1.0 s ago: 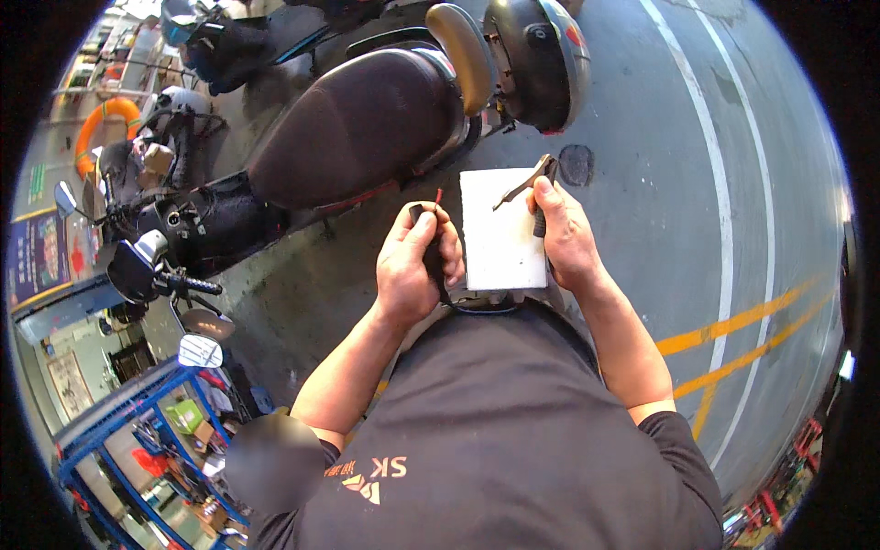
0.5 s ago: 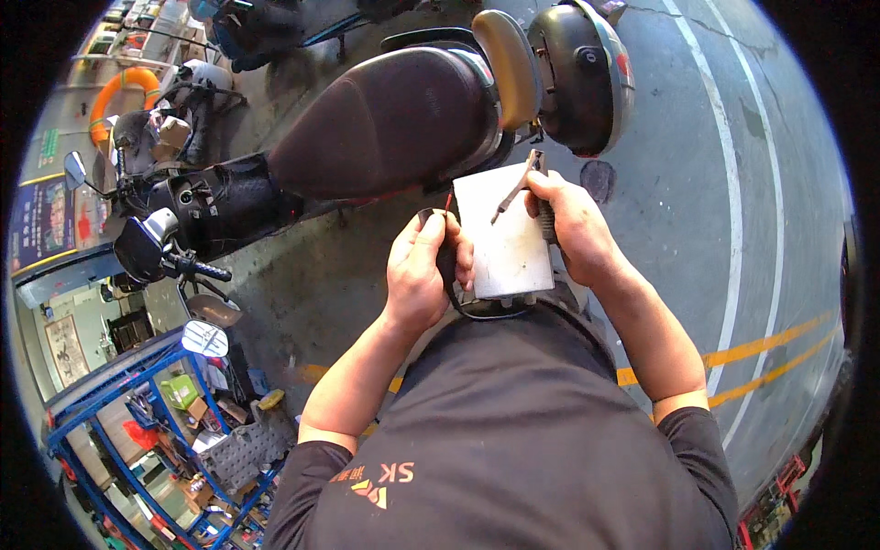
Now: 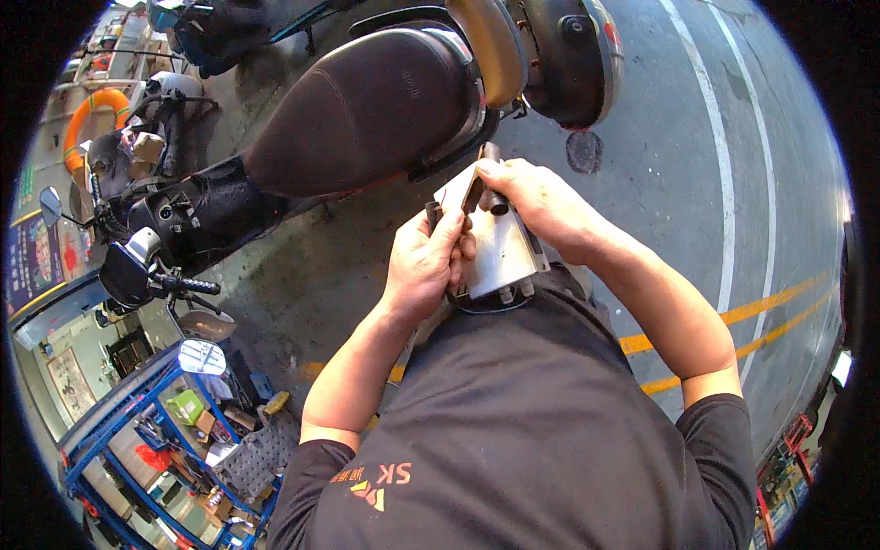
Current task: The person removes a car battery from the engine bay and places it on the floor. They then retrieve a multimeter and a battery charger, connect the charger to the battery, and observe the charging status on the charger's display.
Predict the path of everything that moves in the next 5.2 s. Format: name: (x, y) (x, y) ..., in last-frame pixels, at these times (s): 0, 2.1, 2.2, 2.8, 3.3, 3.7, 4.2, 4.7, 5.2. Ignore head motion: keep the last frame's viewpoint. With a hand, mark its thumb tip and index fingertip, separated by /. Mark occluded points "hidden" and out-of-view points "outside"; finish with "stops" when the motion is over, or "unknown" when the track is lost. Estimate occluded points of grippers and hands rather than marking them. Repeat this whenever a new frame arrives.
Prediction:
white battery charger box with cables: (492, 241) (455, 249) (455, 249) (448, 232) (460, 245) (421, 265) (448, 242) (543, 214) (625, 265)
black-handled alligator clamp: (487, 181) (470, 209) (470, 209) (505, 218) (413, 178) (287, 188) (293, 181) (484, 133) (618, 188)
left hand: (453, 209)/(464, 227) (452, 259)/(465, 260) (452, 257)/(465, 258) (474, 269)/(475, 265) (388, 207)/(422, 231) (311, 185)/(341, 190) (330, 186)/(341, 172) (512, 156)/(502, 132) (618, 237)/(632, 209)
right hand: (488, 164)/(485, 198) (466, 219)/(455, 220) (466, 219)/(454, 220) (488, 244)/(471, 233) (460, 262)/(455, 234) (432, 300)/(437, 278) (472, 260)/(473, 248) (558, 236)/(555, 226) (615, 298)/(626, 293)

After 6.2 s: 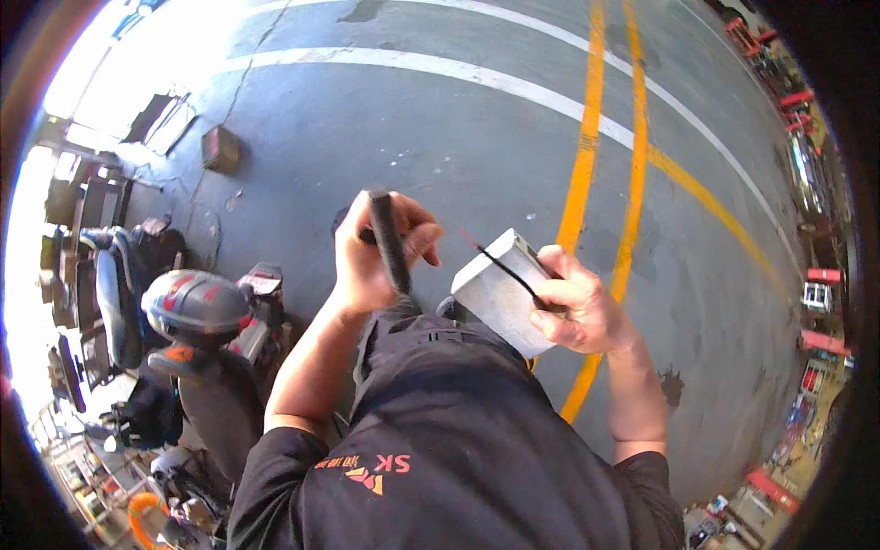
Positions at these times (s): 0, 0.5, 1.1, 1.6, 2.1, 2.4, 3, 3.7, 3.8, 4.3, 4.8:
white battery charger box with cables: (506, 293) (609, 173) (634, 94) (646, 56) (627, 35) (617, 27) (619, 34) (616, 18) (613, 15) (606, 12) (582, 17)
black-handled alligator clamp: (388, 239) (569, 89) (596, 21) (607, 3) outside outside outside (563, 9) (566, 10) (564, 7) (542, 10)
left hand: (432, 230)/(400, 221) (604, 114)/(585, 102) (625, 34)/(609, 31) (636, 15)/(621, 13) outside outside outside (574, 8)/(574, 18) (583, 8)/(581, 19) (588, 12)/(585, 20) (563, 11)/(562, 19)
right hand: (538, 319)/(540, 308) (624, 193)/(637, 200) (645, 99)/(655, 106) (659, 62)/(663, 65) (642, 39)/(644, 44) (630, 27)/(634, 36) (629, 34)/(632, 42) (632, 11)/(625, 15) (629, 9)/(622, 13) (634, 9)/(626, 12) (651, 14)/(643, 15)

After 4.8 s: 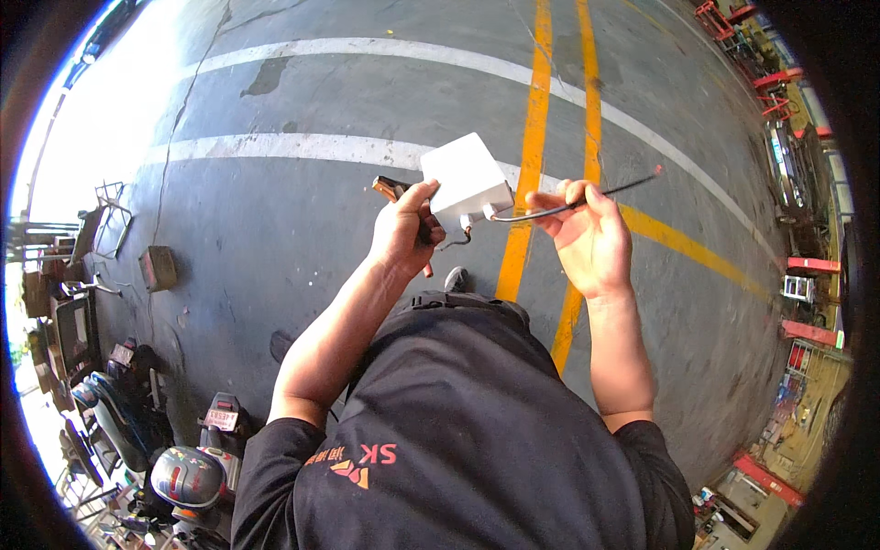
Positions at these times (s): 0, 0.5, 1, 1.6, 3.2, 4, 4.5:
white battery charger box with cables: (466, 179) (463, 172) (479, 169) (454, 156) (457, 143) (462, 147) (463, 147)
black-handled alligator clamp: (393, 191) (380, 192) (395, 192) (373, 203) (370, 183) stops
left hand: (430, 180)/(430, 195) (416, 176)/(426, 182) (437, 181)/(443, 188) (432, 187)/(433, 175) (426, 171)/(430, 163) stops
right hand: (595, 187)/(574, 199) (607, 245)/(580, 246) (541, 234)/(524, 243) (510, 221)/(497, 232) (529, 207)/(498, 219) (531, 212)/(502, 220) (526, 210)/(495, 226)

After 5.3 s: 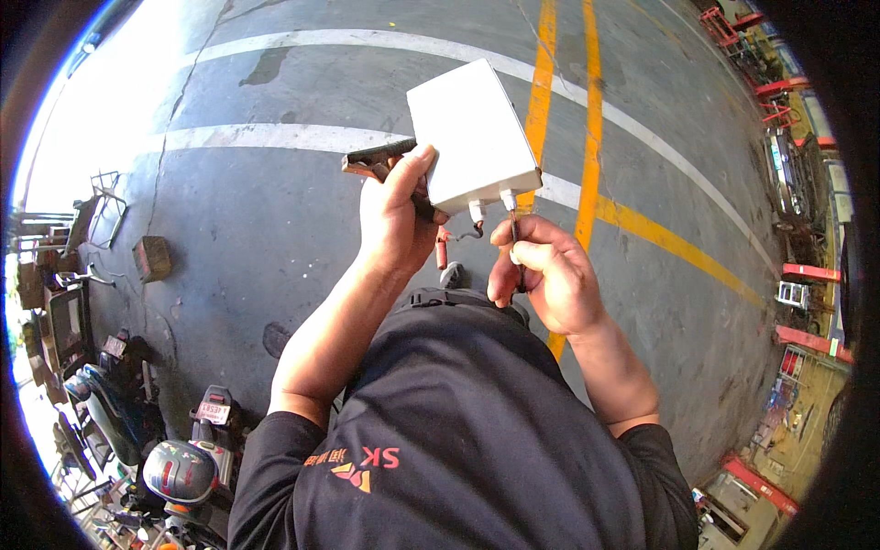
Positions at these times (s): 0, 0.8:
black-handled alligator clamp: (377, 161) (387, 179)
left hand: (417, 151)/(432, 149) (434, 166)/(440, 167)
right hand: (521, 242)/(496, 240) (533, 226)/(512, 240)

